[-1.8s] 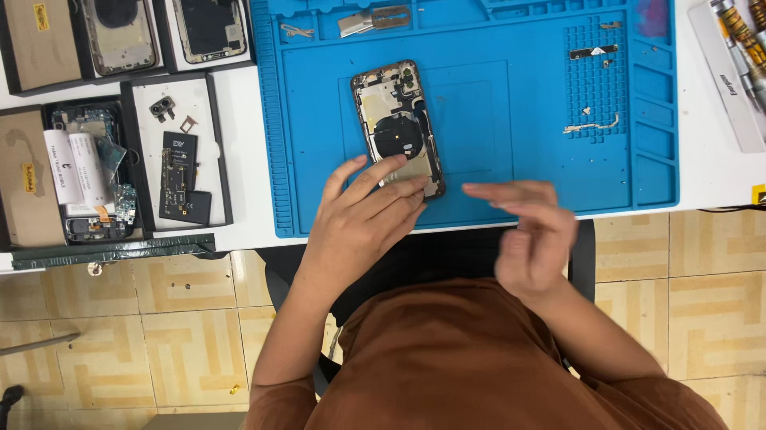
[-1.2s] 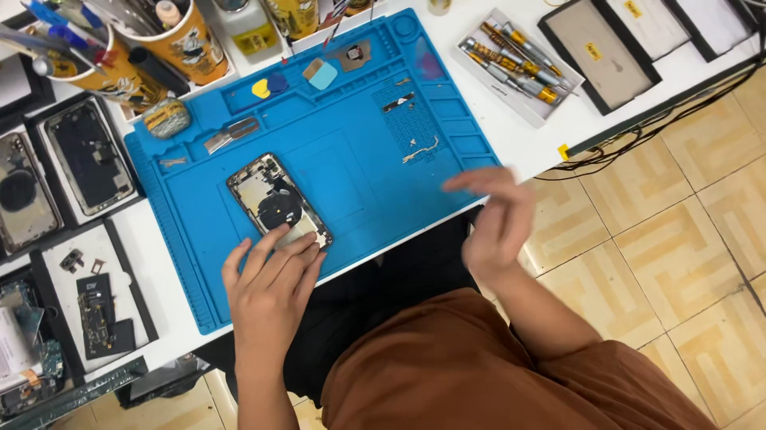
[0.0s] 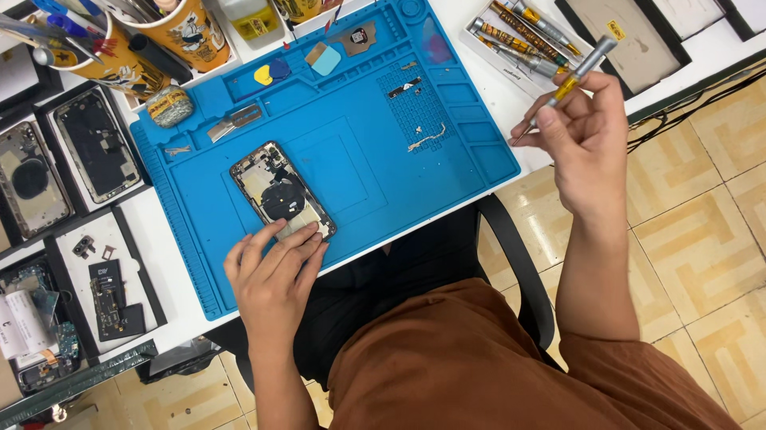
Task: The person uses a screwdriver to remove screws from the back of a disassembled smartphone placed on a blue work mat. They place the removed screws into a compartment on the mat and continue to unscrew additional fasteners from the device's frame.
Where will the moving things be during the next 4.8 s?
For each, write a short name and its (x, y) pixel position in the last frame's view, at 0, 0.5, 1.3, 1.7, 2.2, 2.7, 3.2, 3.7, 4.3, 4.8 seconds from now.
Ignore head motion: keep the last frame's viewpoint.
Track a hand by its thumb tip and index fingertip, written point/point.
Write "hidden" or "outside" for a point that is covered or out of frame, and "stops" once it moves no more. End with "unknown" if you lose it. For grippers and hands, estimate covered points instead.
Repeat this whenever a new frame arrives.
silver screwdriver with yellow band: (567, 86) (522, 126) (513, 130) (511, 131) (512, 129) (508, 127) (440, 133) (330, 178) (308, 187) (302, 193)
left hand: (323, 246)/(316, 247) (323, 247)/(316, 246) (319, 244)/(311, 245) (320, 244)/(313, 245) (319, 243)/(311, 245) (319, 243)/(311, 245) (314, 243)/(307, 253) (310, 248)/(306, 247) (307, 247)/(300, 246) (305, 246)/(298, 246)
right hand: (542, 115)/(563, 91) (501, 151)/(557, 92) (495, 151)/(545, 100) (493, 153)/(540, 106) (491, 148)/(542, 101) (490, 146)/(543, 98) (429, 153)/(467, 100) (333, 200)/(347, 149) (317, 206)/(320, 158) (313, 211)/(314, 165)

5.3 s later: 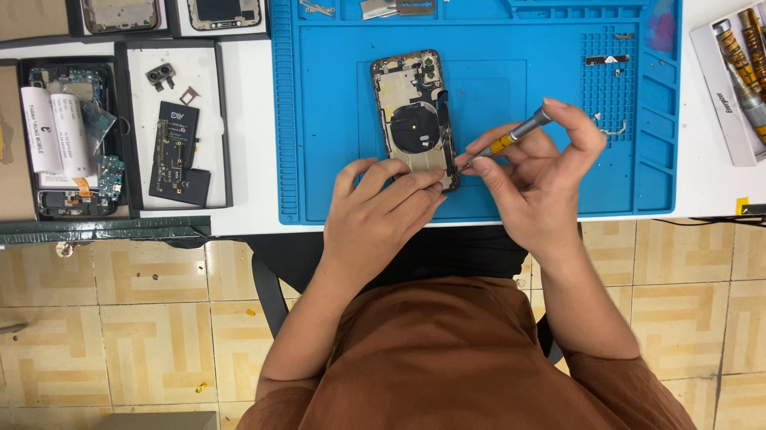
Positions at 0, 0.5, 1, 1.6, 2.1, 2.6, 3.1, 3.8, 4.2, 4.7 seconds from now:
silver screwdriver with yellow band: (504, 141) (479, 169) (478, 165) (470, 148) (458, 148) (452, 145) (578, 105) (755, 49) stops
left hand: (443, 193)/(438, 191) (446, 200)/(438, 198) (447, 198)/(438, 202) (455, 201)/(449, 208) (456, 203)/(448, 205) (469, 204)/(461, 206) (465, 203)/(464, 202) (464, 209)/(462, 205) stops
right hand: (476, 166)/(540, 122) (469, 185)/(510, 150) (475, 183)/(505, 161) (479, 177)/(500, 152) (468, 177)/(493, 148) (463, 180)/(488, 148) (467, 180)/(490, 150) outside outside outside

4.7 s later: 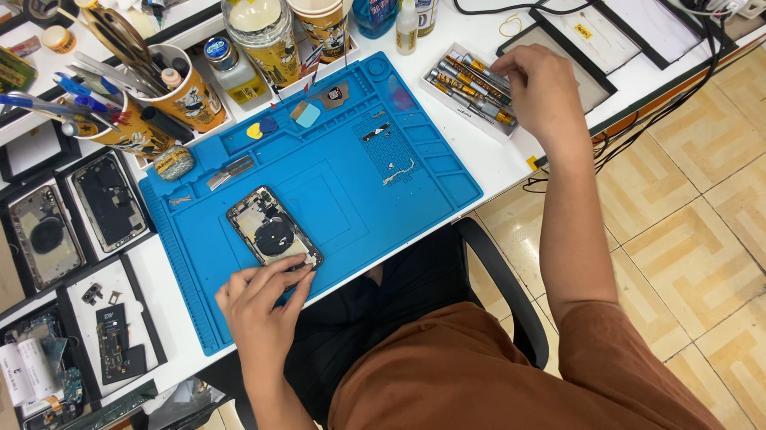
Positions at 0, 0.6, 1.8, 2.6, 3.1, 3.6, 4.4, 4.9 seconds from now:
orange patterned screwdriver: (461, 85) (461, 85) (458, 88) (501, 125) (450, 191) (455, 167) (344, 191) (311, 202)
left hand: (313, 280)/(310, 277) (313, 279)/(309, 277) (315, 279)/(311, 278) (307, 276)/(301, 277) (305, 274)/(290, 264) (307, 274)/(287, 265) (259, 268)/(249, 264) (284, 258)/(268, 258)
right hand: (518, 75)/(494, 78) (472, 89)/(464, 83) (464, 97)/(461, 90) (499, 134)/(508, 110) (442, 217)/(466, 166) (443, 187)/(468, 151) (325, 213)/(365, 150) (302, 231)/(321, 165)

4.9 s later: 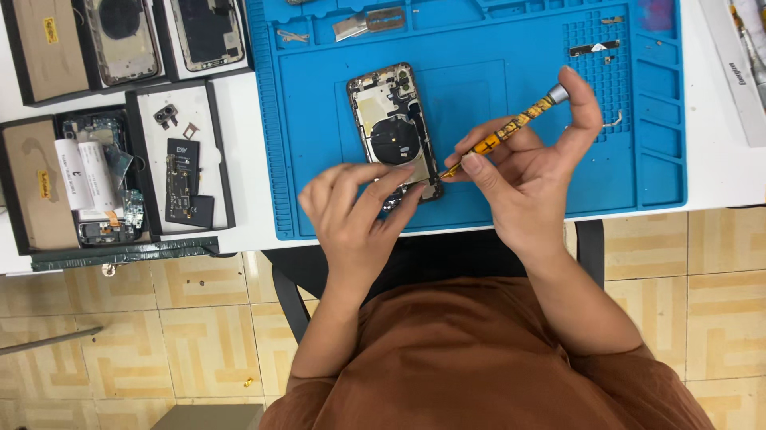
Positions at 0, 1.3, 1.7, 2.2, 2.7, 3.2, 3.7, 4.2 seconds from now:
orange patterned screwdriver: (505, 131) (477, 162) (465, 181) (488, 173) (479, 176) (470, 182) (453, 193) (457, 193)
left hand: (422, 181)/(408, 176) (422, 188)/(413, 193) (418, 185)/(412, 195) (429, 207)/(410, 189) (424, 210)/(427, 209) (426, 209)/(424, 213) stops
right hand: (465, 160)/(558, 85) (444, 187)/(512, 142) (440, 199)/(499, 180) (456, 195)/(526, 163) (456, 200)/(510, 156) (452, 205)/(494, 169) (448, 208)/(462, 182) (447, 206)/(464, 185)

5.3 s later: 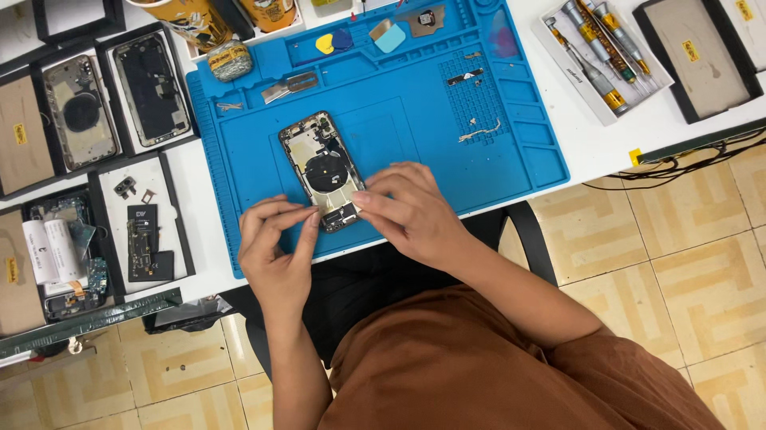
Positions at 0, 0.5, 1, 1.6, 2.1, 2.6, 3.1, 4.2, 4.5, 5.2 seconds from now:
orange patterned screwdriver: hidden hidden (404, 173) (389, 179) (418, 182) (552, 102) (527, 103) (611, 168) (606, 182) (543, 123)
left hand: (316, 217)/(313, 213) (316, 216)/(313, 212) (330, 285)/(342, 282) outside outside/(551, 415) (440, 252)/(448, 249) (436, 247)/(444, 244) (414, 235)/(419, 232) (407, 231)/(411, 229) (425, 239)/(430, 238)
right hand: (361, 217)/(350, 203) (366, 220)/(350, 205) (391, 193)/(424, 146) (384, 198)/(399, 157) (400, 203)/(456, 151) (533, 130)/(528, 111) (507, 128)/(506, 113) (579, 136)/(573, 137) (587, 151)/(569, 140) (508, 134)/(507, 118)

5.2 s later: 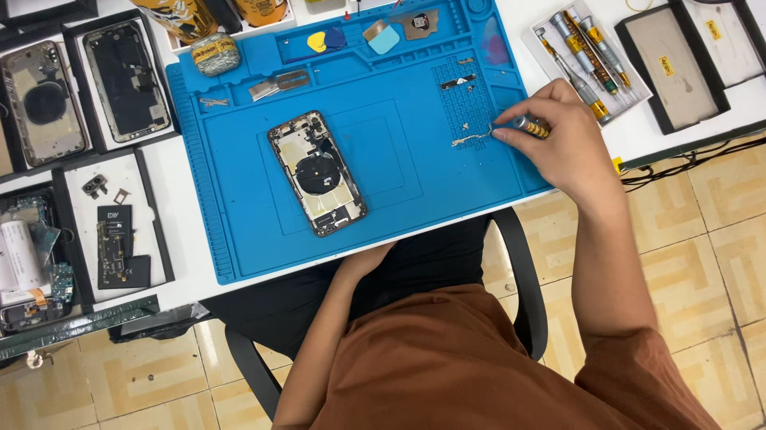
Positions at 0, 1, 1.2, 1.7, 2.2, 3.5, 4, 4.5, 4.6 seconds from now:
orange patterned screwdriver: (535, 127) (525, 128) (532, 174) (417, 250) (382, 246) (358, 245) (367, 240) (372, 238) (376, 236)
thin bent metal bracket: (473, 137) (477, 131) (460, 185) (365, 260) (342, 232) (330, 225) (333, 222) stops
left hand: (414, 240)/(419, 238) (410, 248)/(412, 247) (407, 278)/(408, 270) (358, 277)/(359, 281) (343, 266)/(345, 271) (341, 245)/(333, 228) (342, 247)/(336, 231) (337, 251)/(332, 238) (334, 252)/(330, 240)
right hand: (500, 136)/(500, 120) (501, 139)/(505, 128) (480, 186)/(483, 175) (398, 254)/(380, 258) (373, 218)/(351, 227) (363, 208)/(348, 214) (364, 202)/(347, 212) (369, 198)/(350, 211) (373, 196)/(352, 210)

